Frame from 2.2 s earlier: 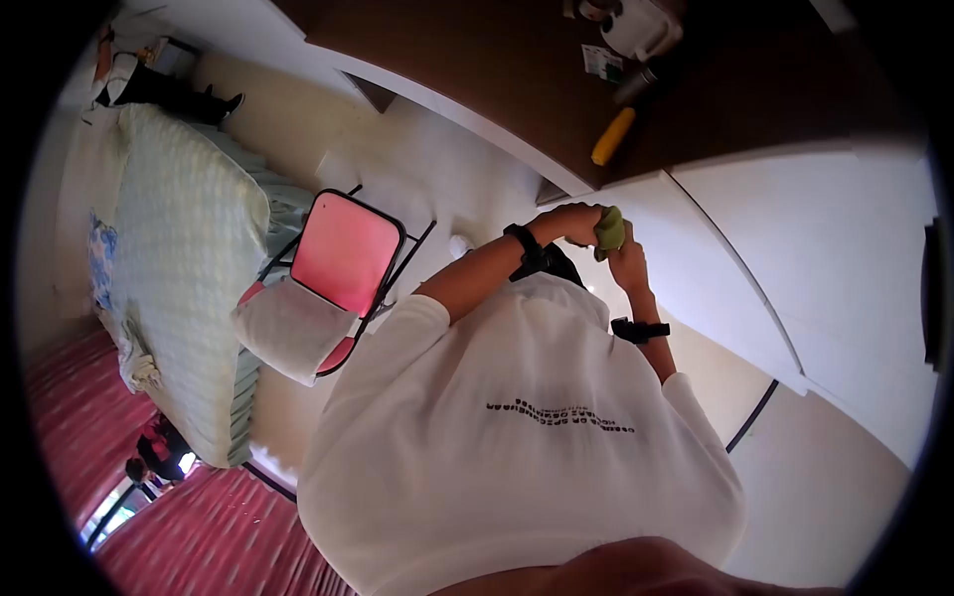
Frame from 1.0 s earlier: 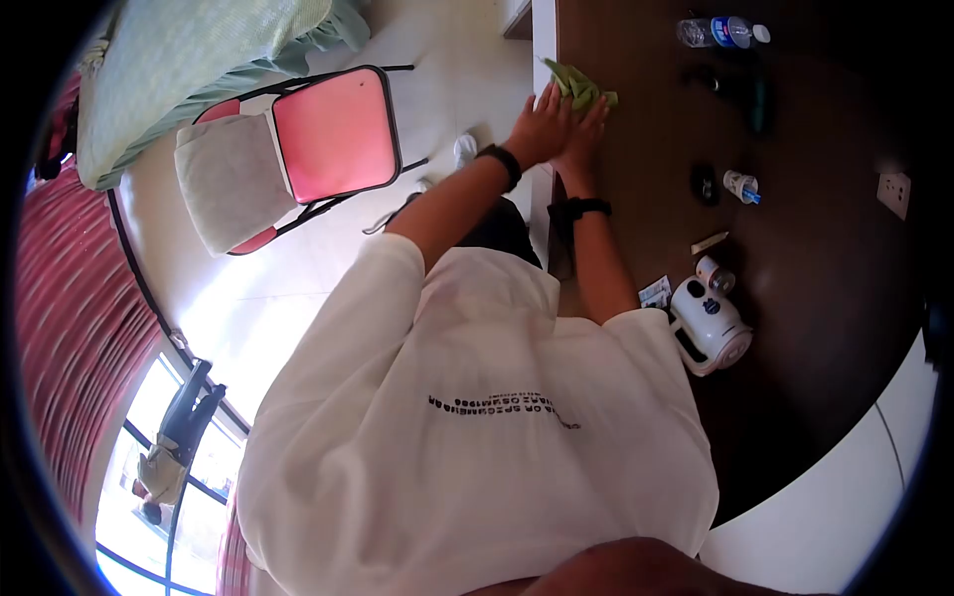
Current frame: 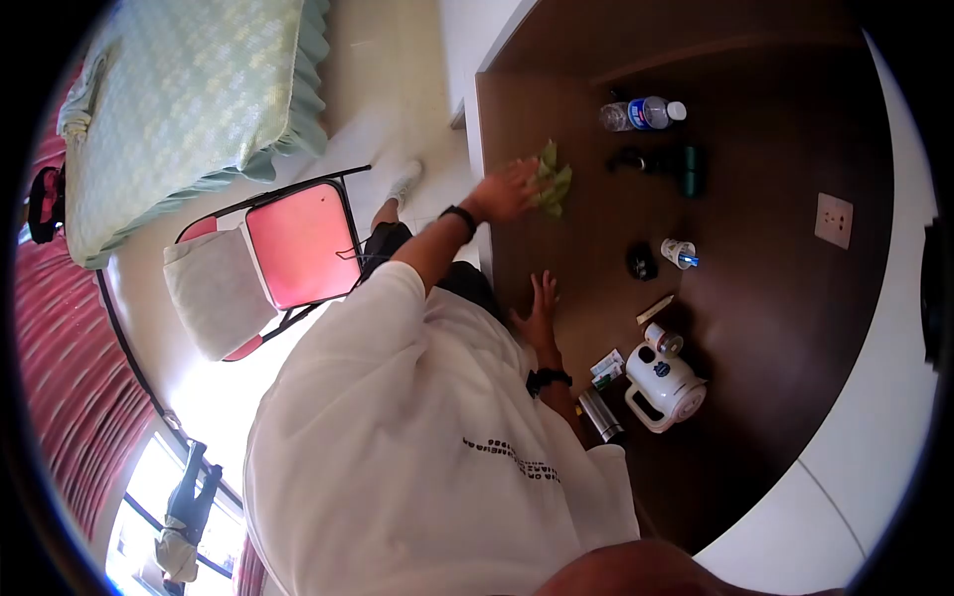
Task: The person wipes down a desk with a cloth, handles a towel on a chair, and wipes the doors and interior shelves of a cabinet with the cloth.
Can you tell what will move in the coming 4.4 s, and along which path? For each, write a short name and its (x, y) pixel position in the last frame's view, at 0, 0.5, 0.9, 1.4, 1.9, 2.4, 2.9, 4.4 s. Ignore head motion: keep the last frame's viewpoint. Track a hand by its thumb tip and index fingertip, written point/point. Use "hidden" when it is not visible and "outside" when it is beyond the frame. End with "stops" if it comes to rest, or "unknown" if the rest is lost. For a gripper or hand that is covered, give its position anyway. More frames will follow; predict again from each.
green cleaning cloth: (549, 180) (504, 115) (513, 157) (528, 281) (541, 102) (527, 135) (562, 287) (590, 306)
left hand: (538, 214)/(554, 192) (479, 120)/(503, 107) (488, 155)/(513, 146) (508, 267)/(532, 279) (511, 119)/(527, 115) (486, 137)/(509, 114) (441, 126)/(475, 110) (485, 131)/(507, 104)
right hand: (514, 304)/(536, 272) (522, 300)/(538, 273) (506, 301)/(521, 292) (489, 310)/(511, 309) (497, 165)/(526, 138) (478, 126)/(513, 98) (544, 275)/(574, 288) (578, 286)/(602, 296)

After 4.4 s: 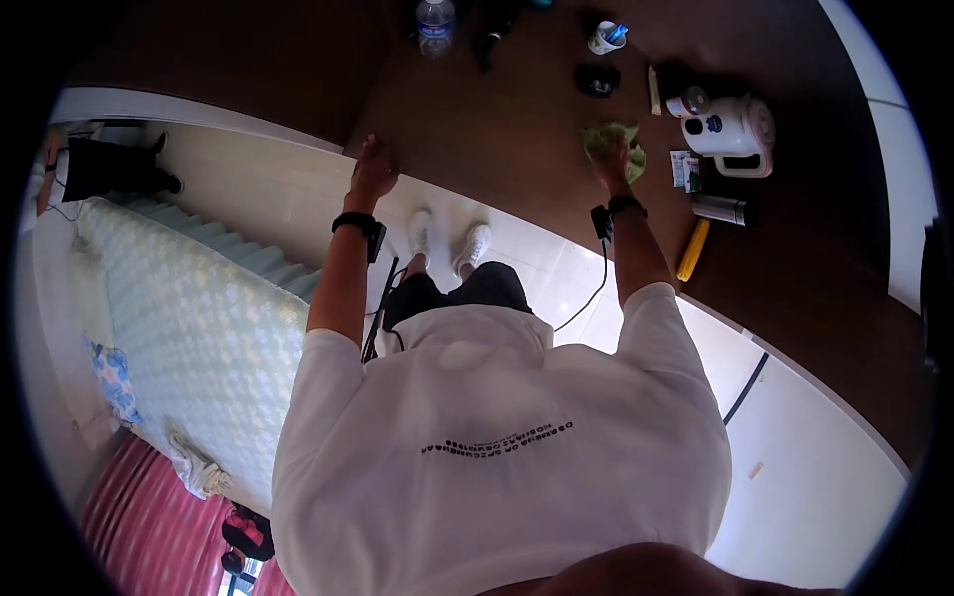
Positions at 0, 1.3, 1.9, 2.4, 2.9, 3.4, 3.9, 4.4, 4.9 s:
green cleaning cloth: (616, 149) (446, 115) (451, 159) (618, 245) (615, 242) (473, 153) (578, 216) (556, 324) (543, 416)
left hand: (397, 167)/(382, 138) (411, 164)/(427, 119) (437, 203)/(439, 141) (592, 269)/(622, 216) (598, 246)/(608, 212) (461, 171)/(439, 136) (580, 235)/(555, 209) (585, 330)/(556, 314) (562, 430)/(539, 407)
right hand: (590, 149)/(613, 132) (412, 151)/(412, 140) (451, 186)/(444, 174) (612, 265)/(612, 255) (612, 275)/(618, 256) (588, 233)/(598, 207) (582, 237)/(588, 204) (573, 341)/(555, 326) (552, 415)/(538, 405)

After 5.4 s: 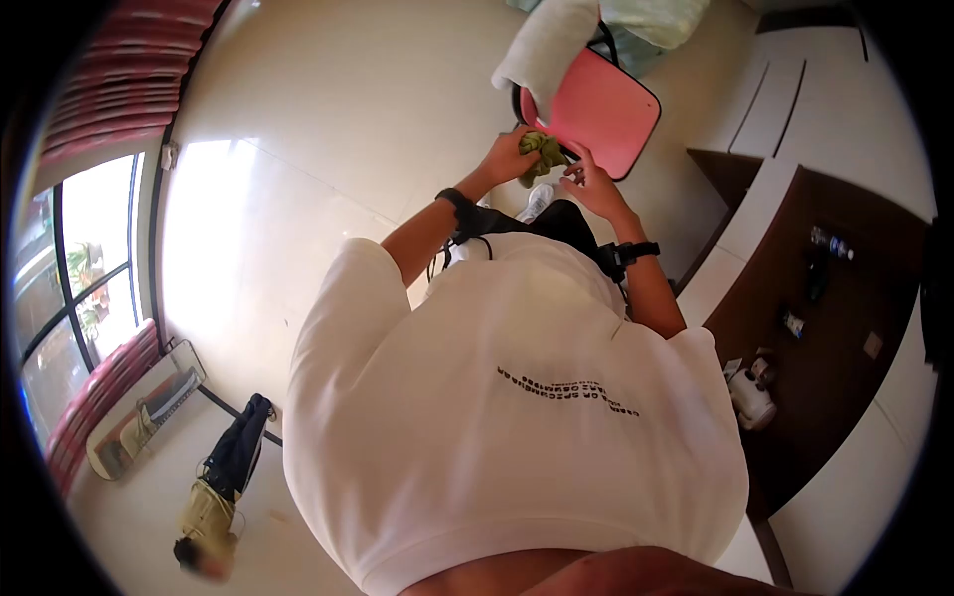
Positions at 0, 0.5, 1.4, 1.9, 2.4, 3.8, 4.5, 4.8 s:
green cleaning cloth: (540, 153) (503, 103) (529, 51) (524, 75) (516, 88) (525, 66) outside outside
white towel: (547, 48) (552, 35) (559, 25) (562, 23) (558, 27) (563, 12) (539, 31) (544, 31)
left hand: (538, 152)/(539, 132) (515, 104)/(501, 99) (543, 56)/(521, 43) (536, 74)/(520, 71) (518, 58)/(514, 82) (532, 57)/(531, 58) (506, 5)/outside outside
right hand: (562, 182)/(572, 141) (522, 82)/(513, 69) (546, 21)/(546, 14) (544, 30)/(546, 20) (542, 31)/(544, 19) (545, 31)/(548, 20) (525, 84)/(521, 76) (534, 67)/(534, 57)

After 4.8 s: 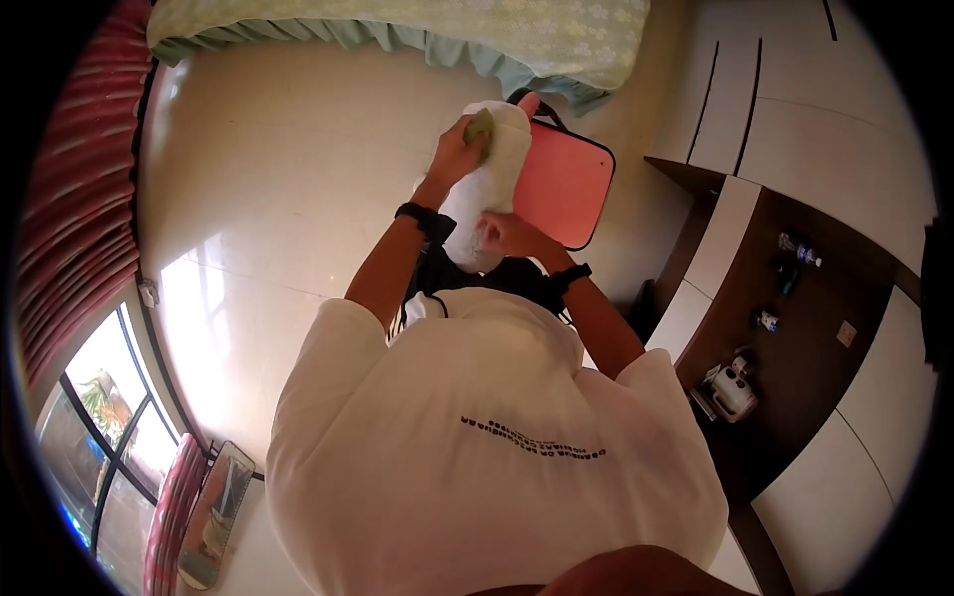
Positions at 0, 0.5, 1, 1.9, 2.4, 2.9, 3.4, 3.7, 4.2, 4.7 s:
green cleaning cloth: (479, 131) (559, 127) (533, 81) (507, 83) (514, 80) (510, 92) (496, 109) (461, 177) (490, 113) (546, 158)
white towel: (483, 186) (470, 170) (450, 168) (465, 154) (466, 160) (465, 197) (467, 218) (456, 225) (459, 224) (490, 211)
left hand: (487, 135)/(483, 120) (556, 150)/(560, 136) (520, 142)/(501, 107) (507, 147)/(512, 127) (511, 146)/(509, 124) (492, 170)/(490, 141) (452, 230)/(462, 209) (454, 231)/(468, 214) (461, 233)/(469, 213) (472, 188)/(480, 167)
right hand: (483, 249)/(480, 229) (549, 147)/(554, 134) (533, 90)/(529, 85) (509, 91)/(506, 92) (511, 88)/(509, 85) (505, 104)/(505, 95) (495, 120)/(495, 108) (487, 197)/(480, 190) (508, 125)/(490, 114) (549, 175)/(552, 160)

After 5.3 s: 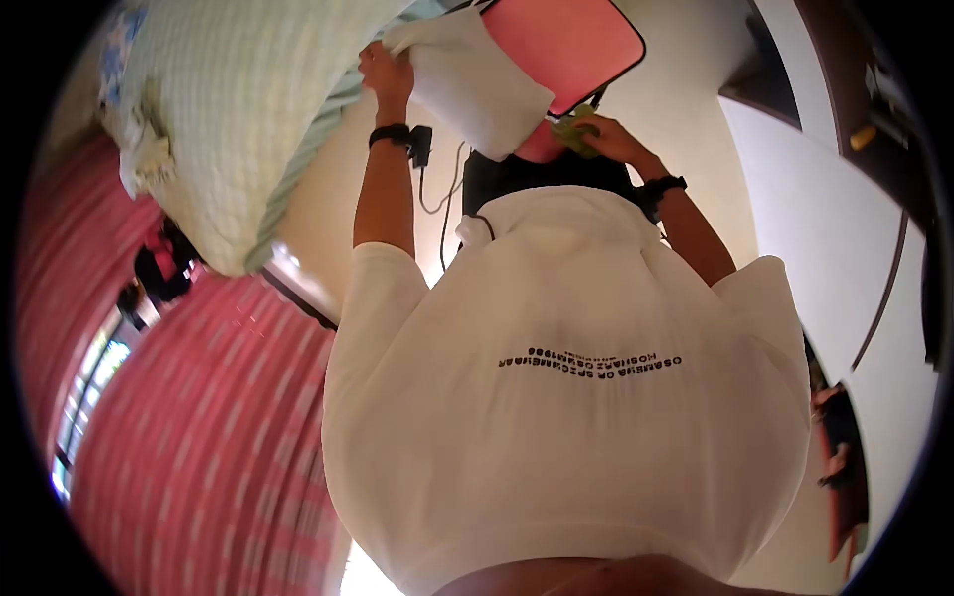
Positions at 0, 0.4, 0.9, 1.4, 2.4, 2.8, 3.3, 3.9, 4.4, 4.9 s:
green cleaning cloth: (575, 131) (550, 142) (555, 168) (537, 166) (490, 150) (491, 151) (471, 140) (468, 132) (520, 164) (488, 144)
white towel: (474, 83) (478, 92) (464, 83) (473, 93) (448, 105) (446, 79) (454, 85) stops
left hand: (406, 52)/(384, 42) (432, 41)/(416, 27) (473, 139)/(495, 104) (461, 119)/(496, 105) (434, 99)/(450, 89) (432, 91)/(461, 80) (432, 99)/(467, 79) (431, 99)/(469, 77) (432, 98)/(470, 74) (443, 89)/(469, 68)
right hand: (582, 135)/(572, 123) (536, 158)/(540, 137) (547, 176)/(561, 162) (510, 178)/(522, 170) (485, 150)/(499, 147) (469, 147)/(486, 139) (441, 130)/(448, 129) (442, 124)/(448, 123) (511, 166)/(518, 167) (479, 153)/(490, 143)

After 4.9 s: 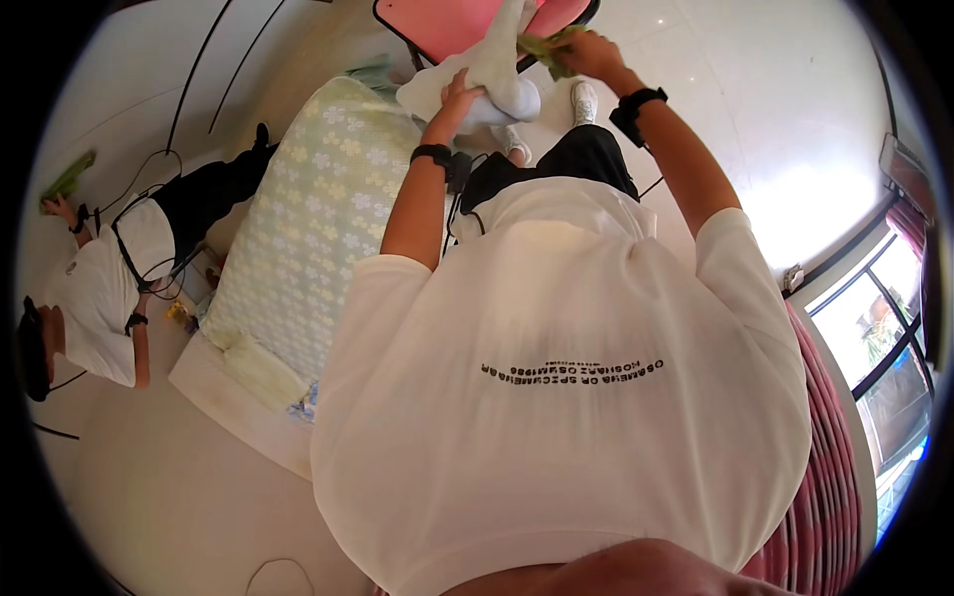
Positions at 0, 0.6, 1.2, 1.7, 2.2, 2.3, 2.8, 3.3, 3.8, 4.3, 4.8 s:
green cleaning cloth: (550, 49) (535, 69) (536, 64) (604, 22) (548, 57) (554, 50) (568, 24) (574, 31) outside outside outside
white towel: (480, 74) (475, 69) (474, 69) (475, 69) (477, 67) (477, 67) (479, 66) (476, 69) (532, 62) (516, 60) (514, 57)
left hand: (486, 87)/(469, 68) (486, 87)/(471, 65) (495, 91)/(475, 64) (494, 93)/(472, 66) (492, 94)/(462, 72) (492, 97)/(463, 76) (490, 94)/(465, 75) (479, 86)/(451, 76) (543, 63)/(520, 44) (523, 89)/(496, 58) (528, 91)/(495, 59)
right hand: (559, 57)/(550, 48) (543, 73)/(533, 64) (527, 82)/(525, 76) (604, 27)/(604, 19) (551, 71)/(556, 67) (558, 60)/(565, 58) (569, 49)/(572, 35) (575, 41)/(568, 32) (584, 17)/(586, 18) (576, 21)/(582, 24) (584, 19)/(581, 18)

